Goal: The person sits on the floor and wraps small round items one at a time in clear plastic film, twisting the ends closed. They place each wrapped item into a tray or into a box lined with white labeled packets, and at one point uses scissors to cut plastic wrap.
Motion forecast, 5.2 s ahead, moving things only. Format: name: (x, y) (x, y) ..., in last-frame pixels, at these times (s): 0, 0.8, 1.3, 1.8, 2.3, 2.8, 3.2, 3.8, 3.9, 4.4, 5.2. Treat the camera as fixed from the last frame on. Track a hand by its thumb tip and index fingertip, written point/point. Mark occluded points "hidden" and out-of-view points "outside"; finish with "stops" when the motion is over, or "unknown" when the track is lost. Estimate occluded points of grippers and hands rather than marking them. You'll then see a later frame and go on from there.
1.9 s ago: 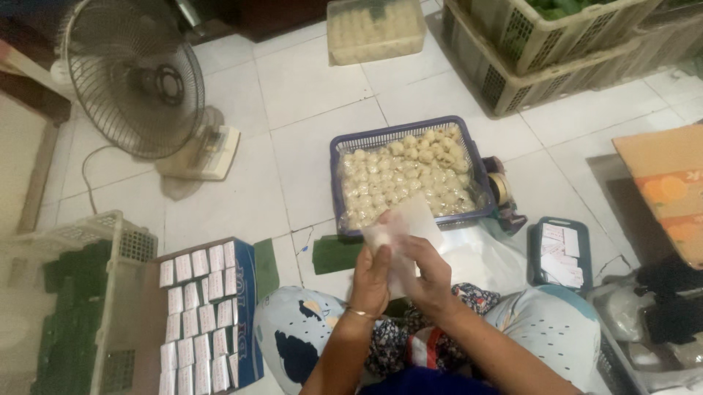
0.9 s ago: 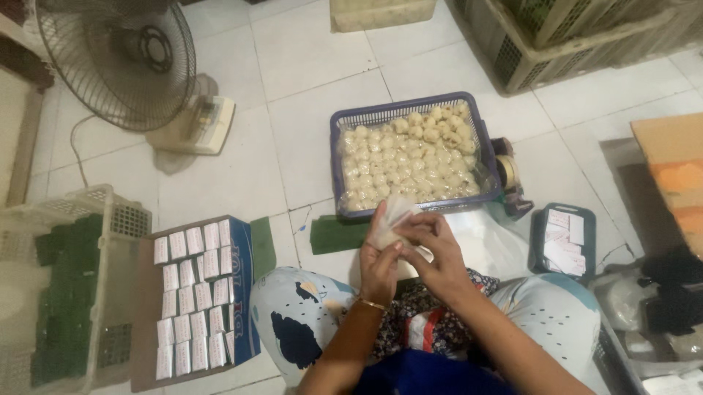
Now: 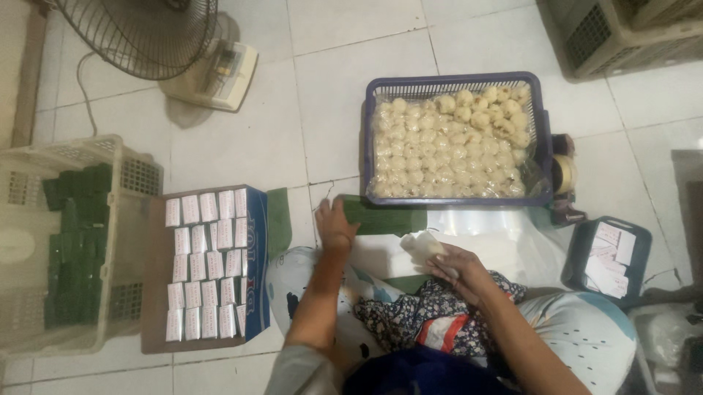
pale round snack in clear plastic film: (426, 250) (439, 257) (437, 258) (445, 256) (451, 248) (413, 242) hidden hidden hidden hidden hidden
green banana leaf wrapper: (381, 217) (381, 216) (378, 218) (379, 225) (380, 239) (415, 290) (472, 287) (488, 289) (477, 284) (442, 260) (500, 223)
left hand: (362, 219)/(343, 193) (347, 219)/(356, 212) (347, 226)/(337, 203) (345, 231)/(339, 211) (360, 223)/(359, 221) (387, 226)/(426, 215) (429, 238)/(414, 207) (411, 254)/(407, 207) (410, 247)/(404, 207) (414, 248)/(403, 234) (451, 212)/(438, 194)
right hand: (437, 256)/(430, 247) (448, 267)/(440, 252) (448, 258)/(440, 249) (452, 265)/(449, 251) (466, 256)/(466, 243) (420, 246)/(423, 231) (433, 253)/(428, 240) (421, 258)/(429, 228) (424, 252)/(430, 224) (419, 259)/(426, 248) (466, 221)/(480, 206)

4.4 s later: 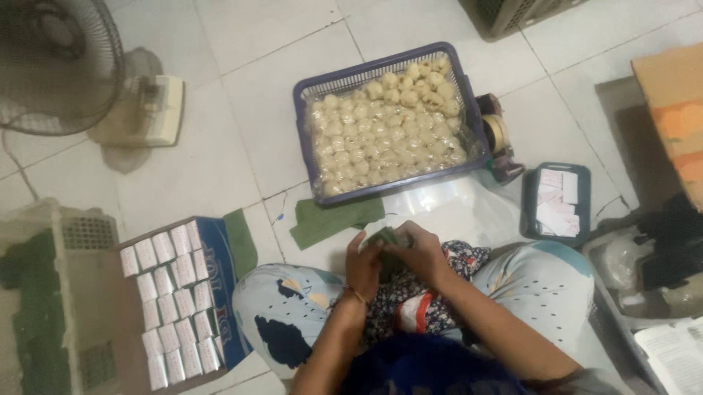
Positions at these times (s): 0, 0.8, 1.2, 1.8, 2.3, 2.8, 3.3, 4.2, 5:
green banana leaf wrapper: (384, 246) (432, 209) (429, 204) (379, 222) (382, 232) (354, 240) (364, 241) (369, 242) (372, 236)
clear plastic sheet: (423, 208) (419, 203) (402, 212) (379, 221) (383, 231) (356, 240) (366, 242) hidden hidden
white printed paper label: hidden hidden hidden hidden hidden hidden (547, 217) (371, 239) hidden
left hand: (382, 237)/(371, 226) (410, 193)/(395, 179) (371, 205)/(361, 209) (373, 230)/(362, 213) (389, 230)/(378, 212) (361, 231)/(351, 216) (371, 234)/(362, 216) (369, 232)/(359, 216) (377, 229)/(362, 205)
right hand: (388, 247)/(393, 234) (425, 198)/(435, 181) (421, 197)/(427, 185) (394, 223)/(400, 216) (392, 232)/(395, 232) (537, 213)/(541, 214) (544, 204)/(552, 199) (381, 237)/(379, 227) (385, 246)/(375, 217)

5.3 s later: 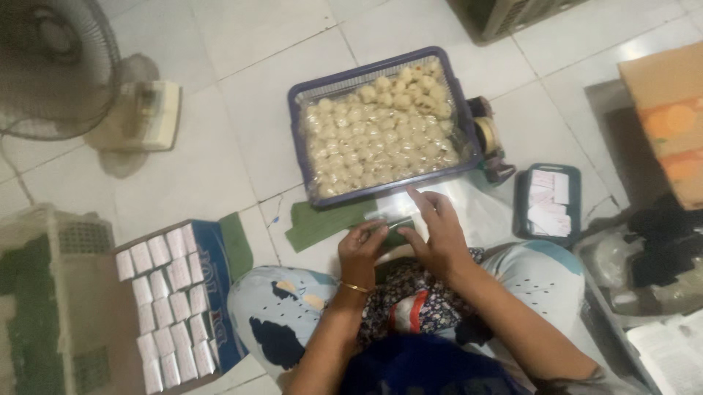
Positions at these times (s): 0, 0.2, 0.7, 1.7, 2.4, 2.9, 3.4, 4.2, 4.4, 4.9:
green banana leaf wrapper: (394, 232) (394, 240) (393, 237) (396, 239) (394, 240) (394, 237) (396, 239) (376, 237) stops
clear plastic sheet: (394, 228) (394, 238) (393, 235) (396, 235) (394, 237) (394, 233) (396, 236) (376, 234) stops
left hand: (383, 229)/(383, 221) (378, 231)/(380, 227) (375, 230)/(376, 227) (389, 244)/(388, 236) (384, 245)/(384, 239) (388, 243)/(385, 239) (394, 254)/(395, 249) (368, 249)/(367, 240) stops
right hand: (403, 232)/(412, 191) (479, 172)/(494, 158) (503, 171)/(501, 169) (407, 244)/(413, 225) (410, 250)/(402, 233) (422, 237)/(423, 234) (415, 236)/(418, 222) (527, 177)/(522, 172) (538, 151)/(540, 143) (491, 160)/(493, 165)

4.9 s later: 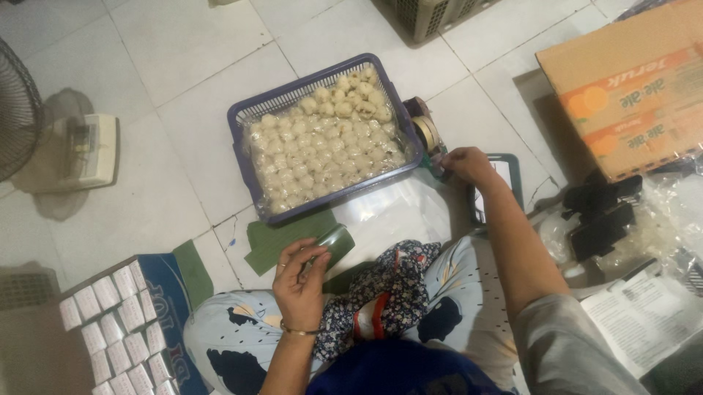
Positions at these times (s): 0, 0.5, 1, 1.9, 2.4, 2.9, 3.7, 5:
green banana leaf wrapper: (333, 245) (337, 248) (327, 249) (292, 278) (283, 288) (141, 318) (119, 325) (119, 325)
white printed paper label: hidden hidden hidden hidden hidden (140, 319) (119, 325) (119, 325)
translucent plastic film sheet: hidden hidden hidden hidden hidden hidden (366, 246) (341, 248)
left hand: (326, 258)/(324, 248) (332, 257)/(328, 247) (346, 252)/(344, 246) (323, 273)/(320, 265) (320, 281)/(303, 266) (183, 295)/(166, 310) (288, 246)/(282, 243) (332, 240)/(322, 232)
right hand: (441, 155)/(444, 160) (454, 168)/(454, 167) (388, 214)/(383, 200) (340, 268)/(326, 246) (342, 260)/(325, 246) (296, 268)/(279, 224) (404, 200)/(403, 189) (353, 251)/(352, 236)

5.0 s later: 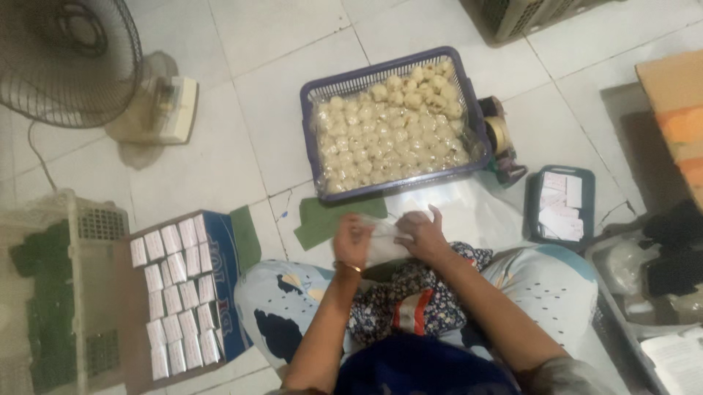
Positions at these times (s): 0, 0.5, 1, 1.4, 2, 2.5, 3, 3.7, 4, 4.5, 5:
translucent plastic film sheet: (383, 237) (341, 168) (376, 116) (341, 31) (370, 90) (366, 114) (390, 226) (362, 242) (362, 240) (400, 289) (367, 250)
pale round snack ball: hidden hidden hidden hidden hidden (368, 123) (401, 212) (362, 250) (363, 253) (378, 291) (356, 257)
left hand: (375, 228)/(367, 218) (307, 154)/(305, 150) (375, 88)/(384, 77) (303, 23)/(295, 29) (379, 106)/(384, 96) (382, 133)/(381, 141) (379, 211)/(379, 208) (319, 232)/(355, 200) (337, 234)/(343, 207) (380, 283)/(387, 240) (362, 258)/(370, 237)
right hand: (394, 242)/(395, 228) (408, 249)/(400, 240) (404, 250)/(401, 239) (400, 251)/(398, 240) (398, 251)/(398, 240) (399, 242)/(399, 234) (399, 226)/(405, 198) (375, 257)/(369, 245) (371, 265)/(369, 250) (394, 255)/(378, 239) (388, 222)/(386, 215)

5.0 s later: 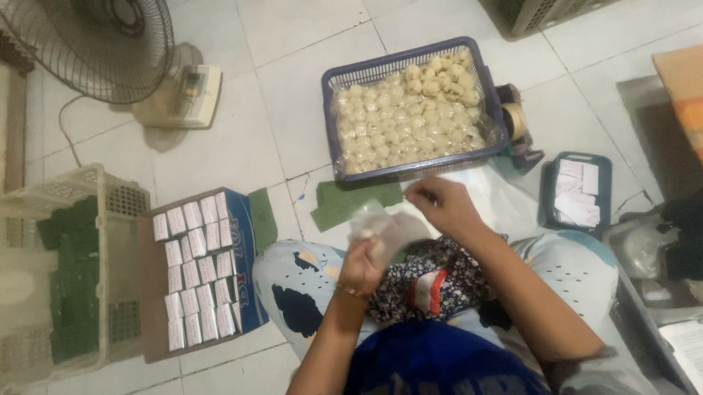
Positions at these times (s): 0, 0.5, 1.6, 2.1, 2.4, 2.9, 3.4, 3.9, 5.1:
translucent plastic film sheet: (382, 230) (385, 223) (381, 222) (394, 223) (396, 228) (404, 228) (432, 223) (383, 228) hidden
pale round snack ball: (370, 238) (376, 227) (373, 231) (383, 228) (394, 233) (410, 231) (436, 226) (383, 229) hidden
green banana leaf wrapper: (351, 203) (351, 203) (351, 203) (351, 203) (351, 203) (351, 203) (351, 199) (359, 231) (399, 204)
left hand: (377, 238)/(385, 219) (388, 229)/(380, 209) (391, 230)/(386, 211) (395, 231)/(387, 205) (400, 228)/(403, 222) (373, 217)/(373, 203) (329, 212)/(324, 214) (351, 205)/(386, 209) (391, 229)/(383, 194)
right hand: (404, 203)/(401, 197) (394, 234)/(401, 209) (401, 237)/(405, 216) (403, 238)/(413, 205) (412, 231)/(407, 221) (428, 227)/(418, 225) (443, 224)/(439, 215) (396, 230)/(390, 218) (401, 233)/(403, 207)

